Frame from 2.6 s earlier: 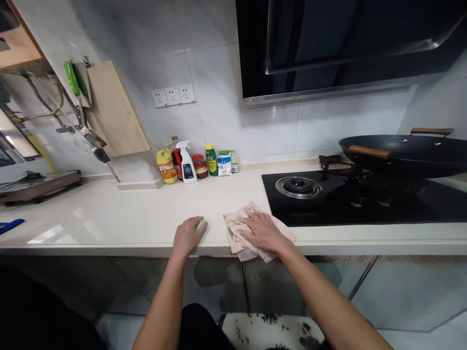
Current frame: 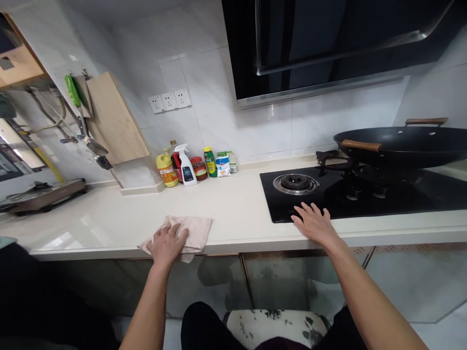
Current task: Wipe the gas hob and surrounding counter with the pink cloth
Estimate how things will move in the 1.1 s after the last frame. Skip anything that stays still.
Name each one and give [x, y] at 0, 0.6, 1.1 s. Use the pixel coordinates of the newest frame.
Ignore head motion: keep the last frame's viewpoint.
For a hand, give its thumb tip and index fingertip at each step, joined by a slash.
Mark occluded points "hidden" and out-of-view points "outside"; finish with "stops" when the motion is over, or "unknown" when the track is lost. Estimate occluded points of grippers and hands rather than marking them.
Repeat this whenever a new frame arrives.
pink cloth: hidden [258, 238] [212, 241]

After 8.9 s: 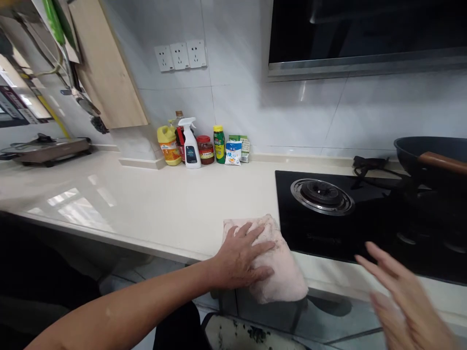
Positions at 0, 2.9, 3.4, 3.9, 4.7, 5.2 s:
pink cloth: [266, 260] [220, 215] [236, 196] [261, 221] [222, 216] [252, 181]
left hand: [272, 276]/[275, 245] [224, 212]/[221, 200] [242, 188]/[235, 182] [273, 217]/[268, 202] [228, 207]/[226, 195] [257, 173]/[253, 170]

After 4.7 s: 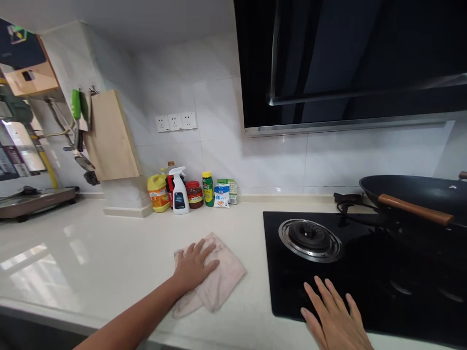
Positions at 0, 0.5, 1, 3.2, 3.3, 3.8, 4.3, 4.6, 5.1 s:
pink cloth: [209, 274] [243, 226] [264, 228] [272, 229] [273, 228] [285, 285] [270, 336] [217, 275] [242, 223]
left hand: [216, 261]/[215, 246] [247, 217]/[244, 214] [267, 217]/[267, 216] [280, 219]/[275, 213] [280, 220]/[274, 214] [293, 275]/[287, 256] [270, 335]/[275, 297] [223, 262]/[223, 247] [248, 216]/[242, 211]

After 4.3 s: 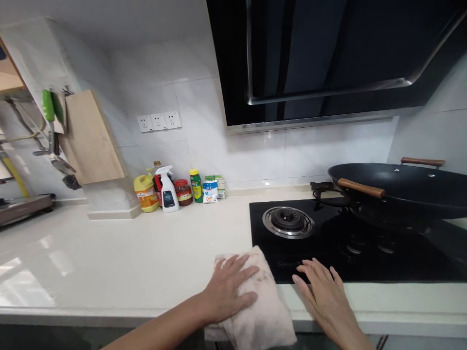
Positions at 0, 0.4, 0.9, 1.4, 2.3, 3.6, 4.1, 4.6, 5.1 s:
pink cloth: [253, 299] [208, 261] [230, 216] [244, 221] [258, 302] [312, 247] [288, 232] [269, 221] [253, 212]
left hand: [254, 298]/[257, 270] [213, 250]/[213, 237] [235, 208]/[230, 205] [248, 214]/[246, 210] [263, 304]/[263, 274] [269, 270]/[274, 256] [273, 298]/[275, 262] [275, 279]/[280, 267] [260, 252]/[260, 236]

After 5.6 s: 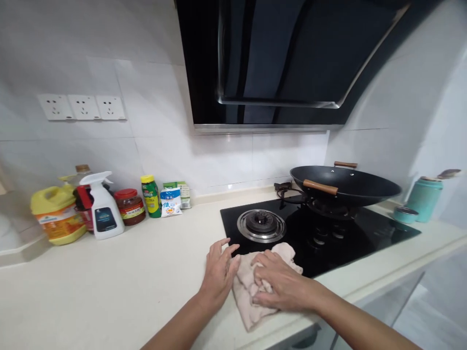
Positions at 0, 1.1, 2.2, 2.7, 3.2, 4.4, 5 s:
pink cloth: [263, 282] [272, 264] [367, 254] [351, 238] [339, 225] [286, 246] [262, 262]
left hand: [235, 257]/[239, 247] [243, 260]/[244, 249] [244, 267]/[246, 262] [242, 273]/[245, 263] [245, 272]/[248, 262] [242, 262]/[244, 248] [228, 242]/[233, 242]
right hand: [256, 302]/[261, 289] [257, 268]/[260, 258] [354, 242]/[350, 236] unknown

